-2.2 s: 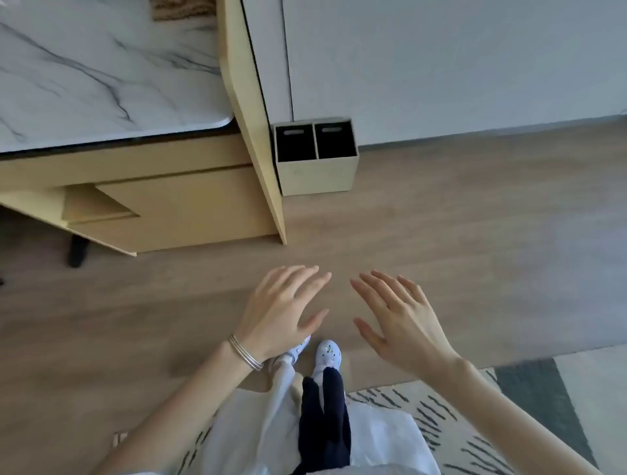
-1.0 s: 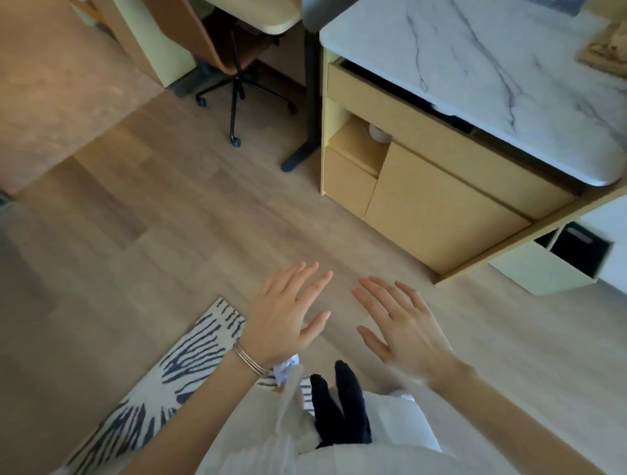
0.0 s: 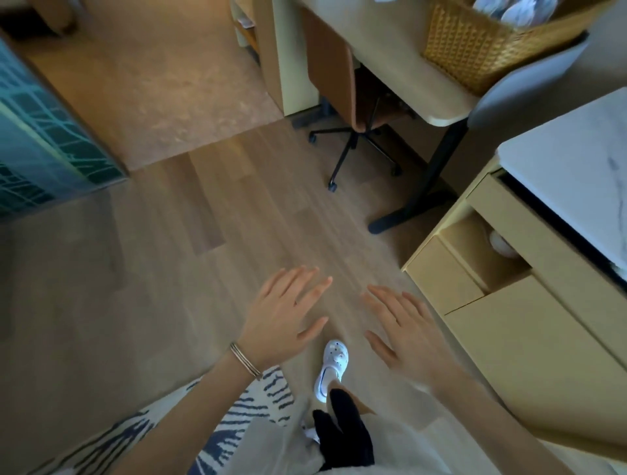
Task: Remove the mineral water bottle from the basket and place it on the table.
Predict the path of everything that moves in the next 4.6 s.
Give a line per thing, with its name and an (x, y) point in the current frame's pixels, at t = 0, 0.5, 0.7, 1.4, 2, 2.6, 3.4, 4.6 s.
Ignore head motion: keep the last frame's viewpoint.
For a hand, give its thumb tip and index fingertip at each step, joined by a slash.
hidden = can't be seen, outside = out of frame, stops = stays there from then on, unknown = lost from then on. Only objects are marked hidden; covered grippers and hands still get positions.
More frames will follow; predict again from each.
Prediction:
left hand: (323, 313)/(325, 277) (350, 193)/(349, 168) (350, 179)/(351, 159) (347, 73)/(359, 56) (378, 55)/(391, 43) outside outside outside
right hand: (366, 325)/(365, 295) (382, 186)/(380, 170) (379, 183)/(378, 160) (372, 80)/(381, 67) (395, 60)/(403, 58) (453, 16)/(466, 6) outside outside

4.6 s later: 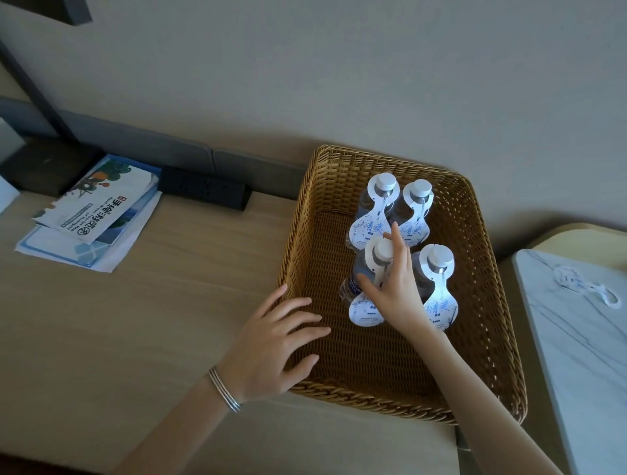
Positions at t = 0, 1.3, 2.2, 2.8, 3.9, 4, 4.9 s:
clear water bottle with white neck tag: (366, 276) (378, 274) (153, 313) (141, 314) (142, 263) (144, 264) (149, 224)
left hand: (318, 351)/(329, 329) (303, 347)/(310, 326) (91, 381)/(113, 346) (106, 379)/(125, 346) (108, 359)/(127, 335) stops
right hand: (359, 275)/(392, 224) (369, 268)/(397, 219) (104, 316)/(118, 234) (109, 322)/(105, 277) (105, 258)/(99, 225) (113, 269)/(104, 224) (130, 234)/(112, 177)

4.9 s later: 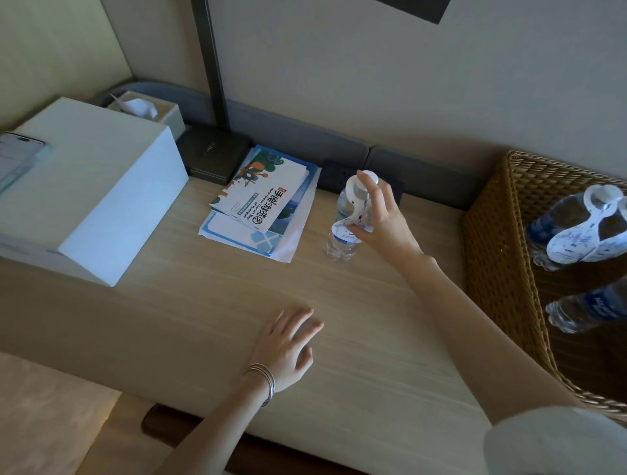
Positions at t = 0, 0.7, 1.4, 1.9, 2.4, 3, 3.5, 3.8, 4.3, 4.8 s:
clear water bottle with white neck tag: (596, 307) (596, 307) (596, 307) (598, 297) (600, 324) (598, 324) (619, 290) outside (444, 282) (395, 262)
left hand: (307, 350)/(320, 329) (479, 350)/(480, 313) outside outside/(626, 374) outside outside (585, 367)/(561, 336) (503, 334)/(490, 305) (359, 357)/(362, 333) (342, 353)/(354, 332)
right hand: (347, 229)/(357, 173) (588, 355)/(618, 306) outside outside outside outside outside outside (446, 270)/(478, 229) (389, 250)/(416, 220)

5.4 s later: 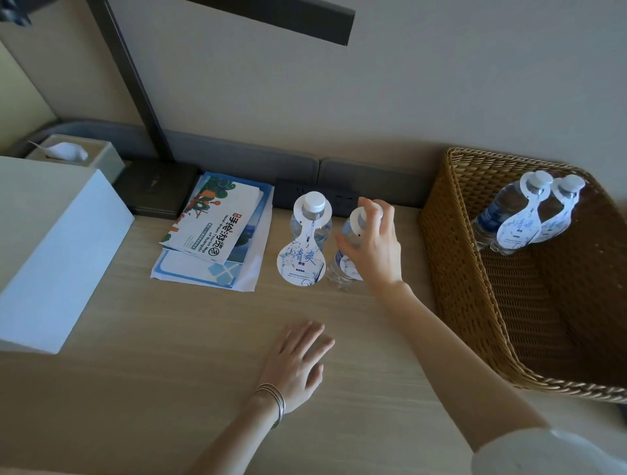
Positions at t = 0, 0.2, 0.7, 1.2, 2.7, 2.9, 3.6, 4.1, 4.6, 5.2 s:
clear water bottle with white neck tag: (509, 211) (509, 211) (509, 211) (509, 211) (514, 220) (536, 223) (593, 252) (385, 385) (381, 397) (347, 357)
left hand: (319, 367)/(331, 345) (318, 372)/(328, 350) (422, 333)/(429, 297) (525, 292)/(510, 259) (500, 226)/(470, 221) (500, 236)/(467, 228) (466, 301)/(454, 261) (329, 403)/(326, 364) (326, 418)/(326, 384) (278, 421)/(284, 387)
right hand: (336, 236)/(359, 202) (338, 229)/(362, 198) (508, 262)/(531, 221) (567, 288)/(593, 247) (511, 204)/(527, 181) (533, 204)/(553, 178) (606, 209)/outside (372, 373)/(380, 338) (378, 390)/(383, 347) (341, 380)/(365, 326)

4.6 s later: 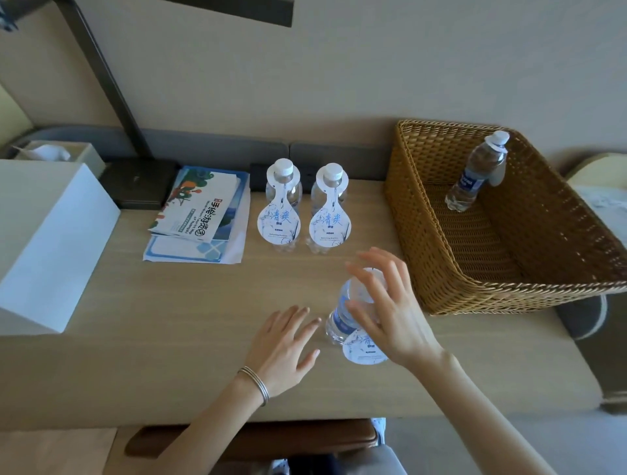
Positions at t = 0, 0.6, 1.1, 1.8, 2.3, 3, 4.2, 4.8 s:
clear water bottle with white neck tag: (354, 311) (325, 293) (268, 255) (283, 250) stops
clear water bottle with white neck tag: (477, 171) (477, 171) (477, 171) (477, 171) (477, 171) (477, 171) (501, 154) (486, 173)
left hand: (314, 349)/(312, 326) (273, 365)/(277, 339) (261, 364)/(267, 340) (282, 357)/(289, 331) (413, 302)/(423, 268) (478, 206)/(469, 189) (476, 186)/(463, 170) (395, 274)/(389, 247)
right hand: (346, 293)/(349, 266) (322, 309)/(333, 254) (263, 267)/(270, 211) (284, 278)/(298, 206) (481, 260)/(502, 222) (520, 183)/(533, 146) (504, 143)/(524, 103) (486, 164)/(571, 68)

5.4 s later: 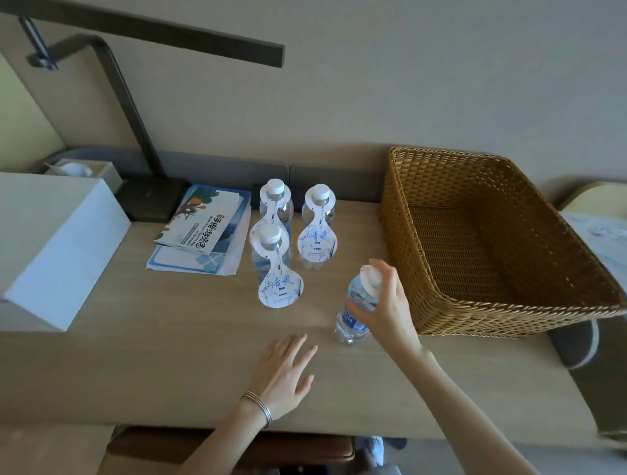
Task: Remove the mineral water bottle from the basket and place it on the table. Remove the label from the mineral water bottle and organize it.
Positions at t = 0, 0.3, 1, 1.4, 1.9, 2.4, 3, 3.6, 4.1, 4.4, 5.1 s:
clear water bottle with white neck tag: (271, 261) (271, 261) (271, 261) (271, 261) (271, 261) (271, 261) (270, 266) (242, 259) (243, 229) stops
clear water bottle with white neck tag: (360, 306) (359, 306) (358, 300) (363, 257) (360, 233) (364, 226) stops
left hand: (309, 379)/(312, 357) (307, 384)/(311, 362) (311, 375)/(317, 352) (317, 358)/(323, 339) (315, 357)/(325, 338) (281, 364)/(293, 346) (246, 374)/(259, 353) (223, 331)/(225, 306) (208, 326)/(216, 307) (207, 326)/(215, 308) (230, 332)/(237, 314)
right hand: (348, 301)/(368, 262) (361, 302)/(376, 257) (362, 295)/(365, 256) (365, 247)/(368, 215) (361, 217)/(364, 187) (297, 246)/(295, 224) (279, 246)/(263, 227) (247, 235)/(236, 218) (255, 203)/(237, 185) (244, 222)/(241, 192) (276, 338)/(289, 325)

